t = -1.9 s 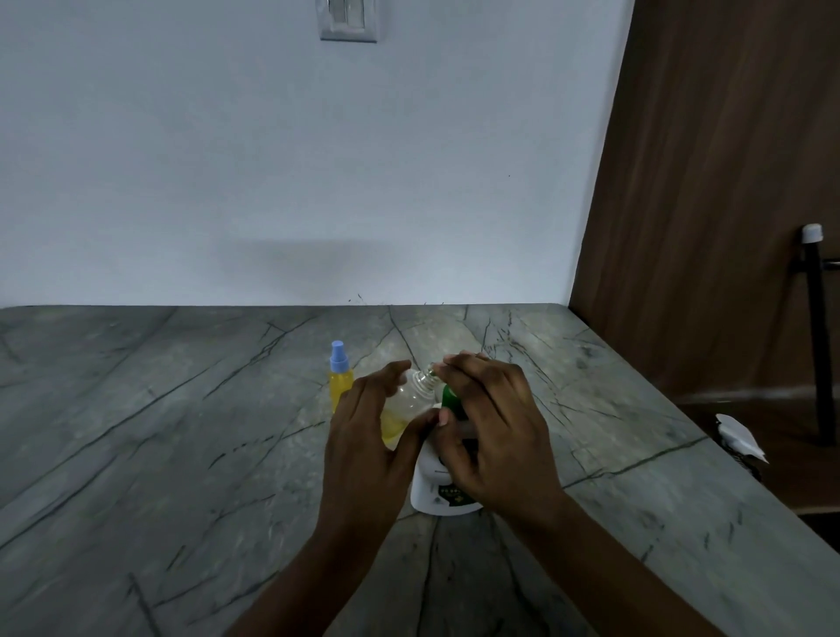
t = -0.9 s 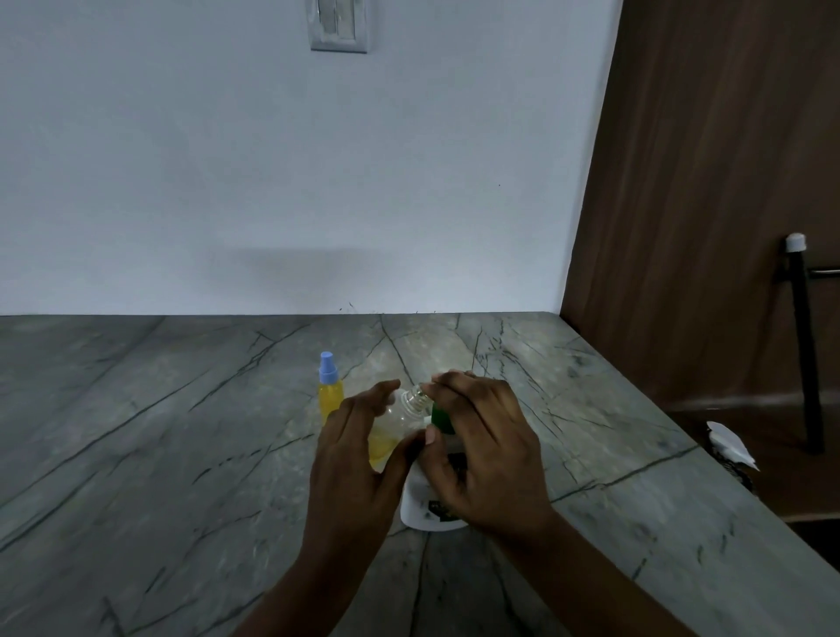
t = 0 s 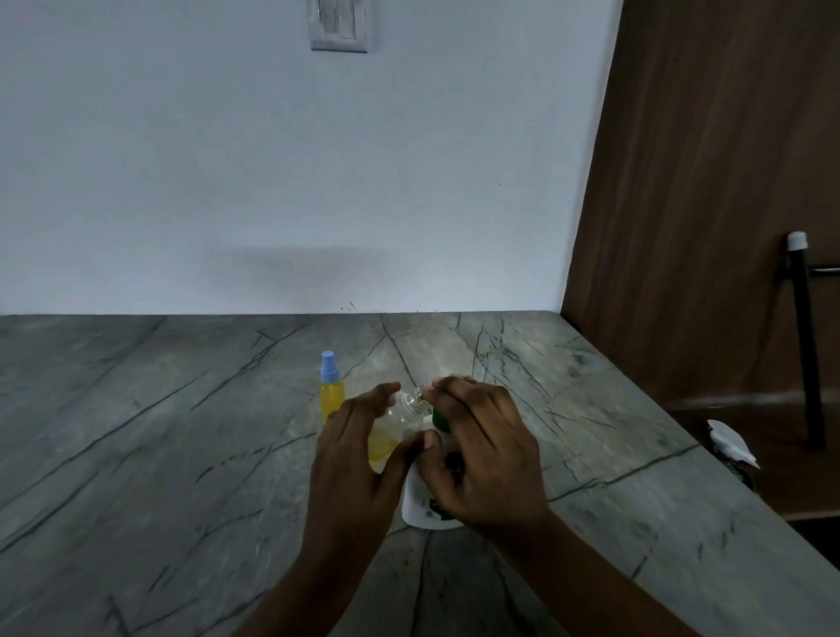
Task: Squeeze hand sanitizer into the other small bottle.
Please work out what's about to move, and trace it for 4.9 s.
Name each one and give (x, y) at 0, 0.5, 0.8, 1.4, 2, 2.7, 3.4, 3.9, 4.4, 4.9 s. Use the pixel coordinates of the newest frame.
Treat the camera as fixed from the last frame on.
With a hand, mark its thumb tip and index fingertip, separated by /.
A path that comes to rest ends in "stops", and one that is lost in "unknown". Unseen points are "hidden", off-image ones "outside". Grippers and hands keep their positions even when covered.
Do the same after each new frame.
right hand: (432, 419)/(432, 383) (431, 407)/(432, 369) (434, 409)/(432, 374) (434, 404)/(432, 369) (437, 409)/(431, 378) (441, 404)/(436, 368) (428, 419)/(431, 384) (431, 401)/(432, 368) (428, 417)/(431, 385) (434, 401)/(431, 372)

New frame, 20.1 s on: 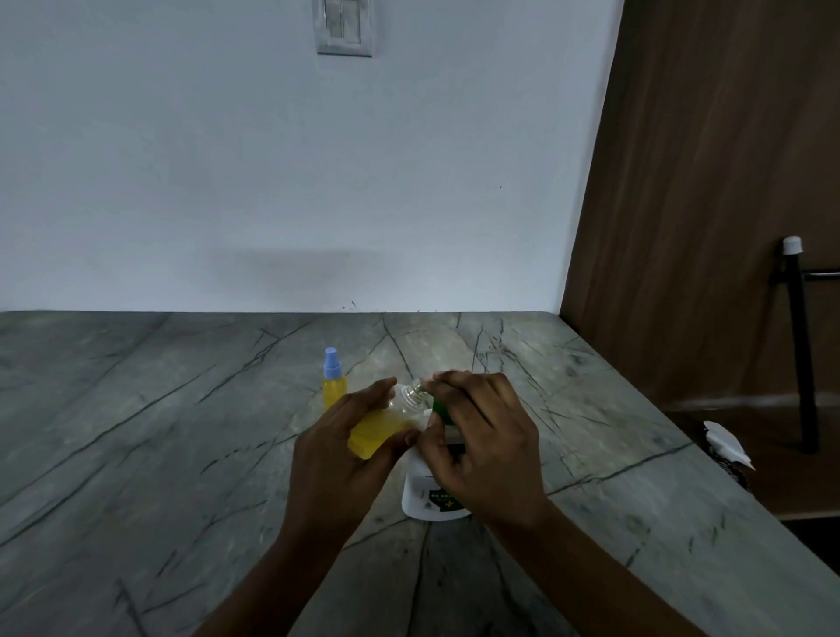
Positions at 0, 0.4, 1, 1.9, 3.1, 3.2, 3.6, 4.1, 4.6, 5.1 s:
right hand: (436, 403)/(432, 381) (437, 397)/(433, 367) (432, 398)/(433, 367) (434, 404)/(432, 367) (433, 401)/(431, 367) (434, 401)/(433, 367) (433, 403)/(431, 377) (433, 399)/(431, 368) (441, 390)/(436, 363) (435, 401)/(433, 378)

